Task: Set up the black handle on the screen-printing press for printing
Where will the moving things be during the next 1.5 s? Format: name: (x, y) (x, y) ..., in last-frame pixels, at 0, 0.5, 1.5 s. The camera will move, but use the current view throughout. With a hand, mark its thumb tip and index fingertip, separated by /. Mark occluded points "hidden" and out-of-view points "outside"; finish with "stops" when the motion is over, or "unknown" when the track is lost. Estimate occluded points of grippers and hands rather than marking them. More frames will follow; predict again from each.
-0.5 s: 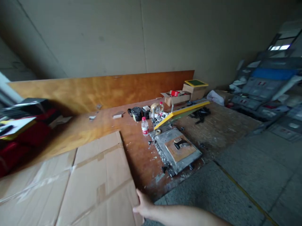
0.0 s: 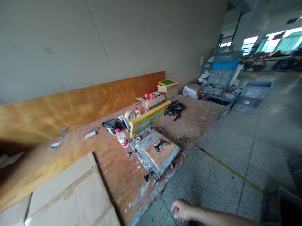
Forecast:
right hand: (177, 218)/(170, 215) (217, 195)/(213, 192) unknown

